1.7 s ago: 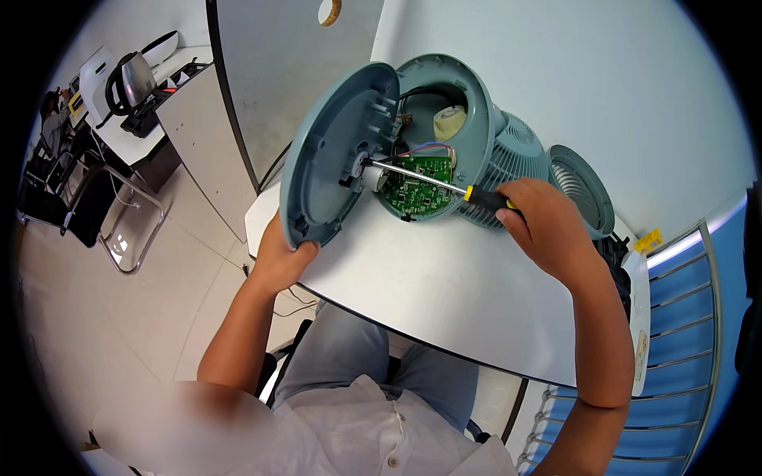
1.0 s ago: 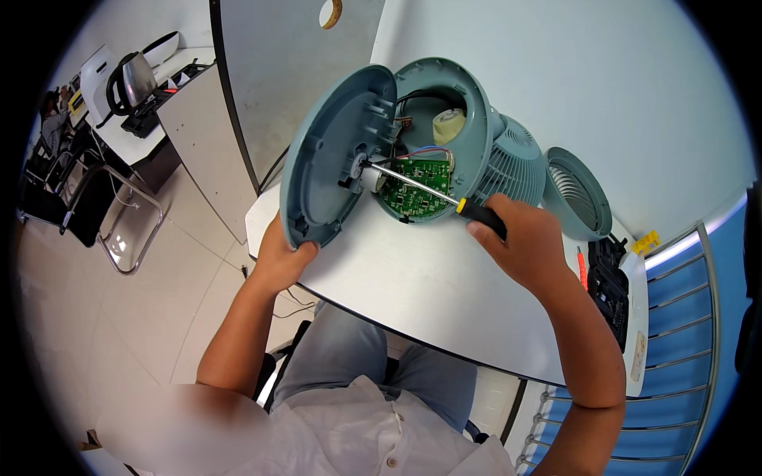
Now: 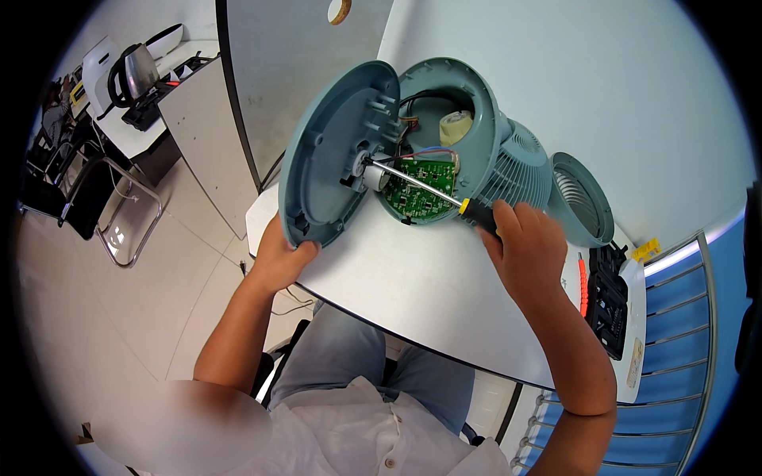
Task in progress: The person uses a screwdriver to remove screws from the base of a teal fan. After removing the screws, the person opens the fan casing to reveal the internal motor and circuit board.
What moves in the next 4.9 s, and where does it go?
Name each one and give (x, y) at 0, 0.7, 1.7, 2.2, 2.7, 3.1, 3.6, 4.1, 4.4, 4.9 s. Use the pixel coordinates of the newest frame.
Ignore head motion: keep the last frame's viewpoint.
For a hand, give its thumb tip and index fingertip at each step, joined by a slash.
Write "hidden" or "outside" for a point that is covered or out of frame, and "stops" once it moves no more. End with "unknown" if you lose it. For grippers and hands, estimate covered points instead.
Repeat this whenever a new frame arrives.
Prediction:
black and yellow screwdriver: (456, 202) (457, 198) (460, 193) (460, 192) (458, 194) (459, 199) (457, 196) (464, 191) (460, 192) (466, 188)
left hand: (312, 249)/(314, 211) (313, 246)/(314, 203) (311, 247)/(312, 204) (313, 245)/(312, 198) stops
right hand: (484, 232)/(502, 215) (490, 229)/(502, 213) (504, 225)/(499, 202) (501, 225)/(512, 214) (491, 228)/(504, 204) (487, 231)/(503, 215) (488, 231)/(501, 211) (492, 226)/(507, 206) (494, 224)/(505, 205) (495, 219)/(504, 198)

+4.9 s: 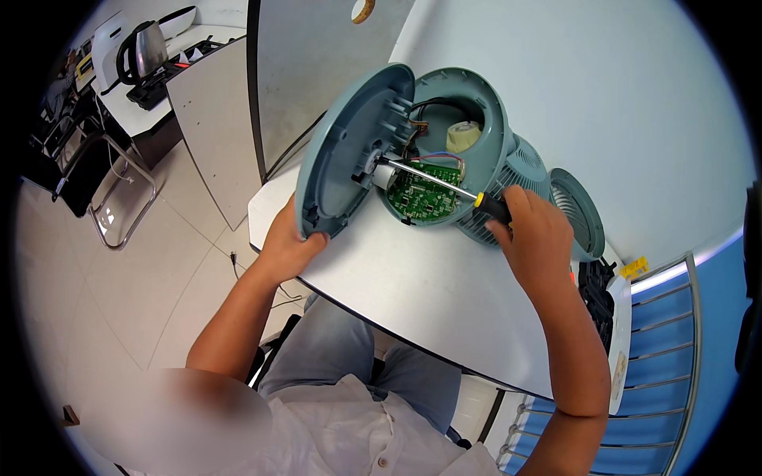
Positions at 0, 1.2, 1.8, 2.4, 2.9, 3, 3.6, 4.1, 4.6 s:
right hand: (497, 228)/(507, 209) (492, 235)/(503, 207) (497, 231)/(506, 221) (492, 239)/(506, 226) stops

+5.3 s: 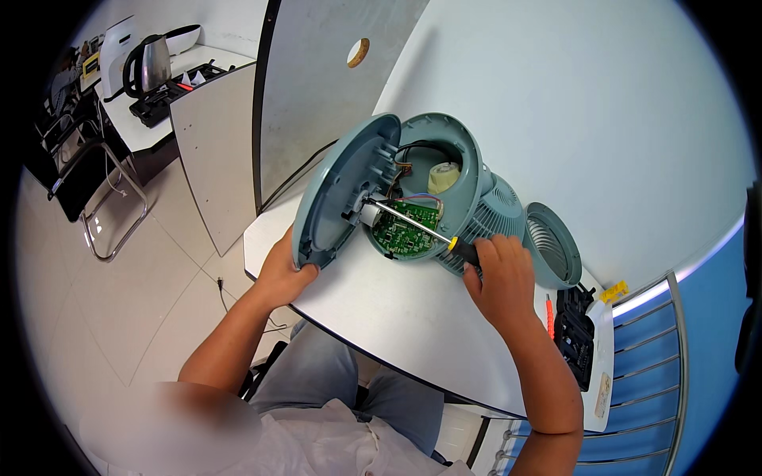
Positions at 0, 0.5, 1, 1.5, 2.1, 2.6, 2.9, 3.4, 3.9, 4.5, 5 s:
black and yellow screwdriver: (446, 240) (443, 244) (449, 240) (448, 240) (450, 240) (447, 242) (448, 243) (445, 293) (483, 331) (513, 347) (507, 360)
small metal screw: hidden hidden hidden hidden hidden hidden hidden (377, 250) (449, 286) (494, 300) (488, 317)
left hand: (313, 269)/(316, 226) (313, 270)/(316, 234) (311, 270)/(316, 216) (311, 269)/(316, 216) (314, 268)/(318, 216) (314, 268)/(318, 215) (313, 268)/(317, 215) (322, 267)/(319, 219) (332, 261)/(317, 213) (367, 347)/(377, 333) (477, 309)/(478, 309)
right hand: (471, 267)/(478, 252) (464, 272)/(478, 257) (467, 266)/(483, 253) (470, 264)/(483, 250) (469, 271)/(483, 252) (470, 269)/(478, 254) (468, 270)/(479, 256) (463, 316)/(474, 301) (493, 355)/(502, 348) (518, 372)/(526, 359) (515, 384)/(522, 372)

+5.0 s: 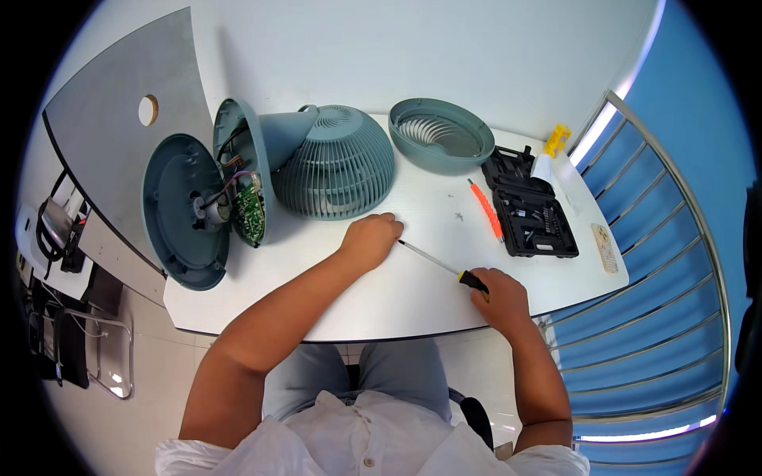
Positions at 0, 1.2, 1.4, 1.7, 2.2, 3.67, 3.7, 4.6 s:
black and yellow screwdriver: (452, 271) (300, 258) (265, 225) (259, 225) (264, 231) (266, 224) stops
small metal screw: (399, 240) (426, 199) stops
left hand: (389, 238)/(391, 238) (198, 268)/(148, 252) (203, 266)/(173, 241) (194, 281)/(176, 253) (192, 290)/(182, 264) (195, 287)/(182, 262) (196, 287)/(182, 261) (192, 296)/(187, 273)
right hand: (477, 291)/(478, 275) (338, 282)/(338, 259) (302, 248)/(304, 231) (294, 245)/(293, 227) (298, 249)/(293, 230) (300, 238)/(295, 215) (300, 237)/(296, 214) (297, 233)/(306, 215)

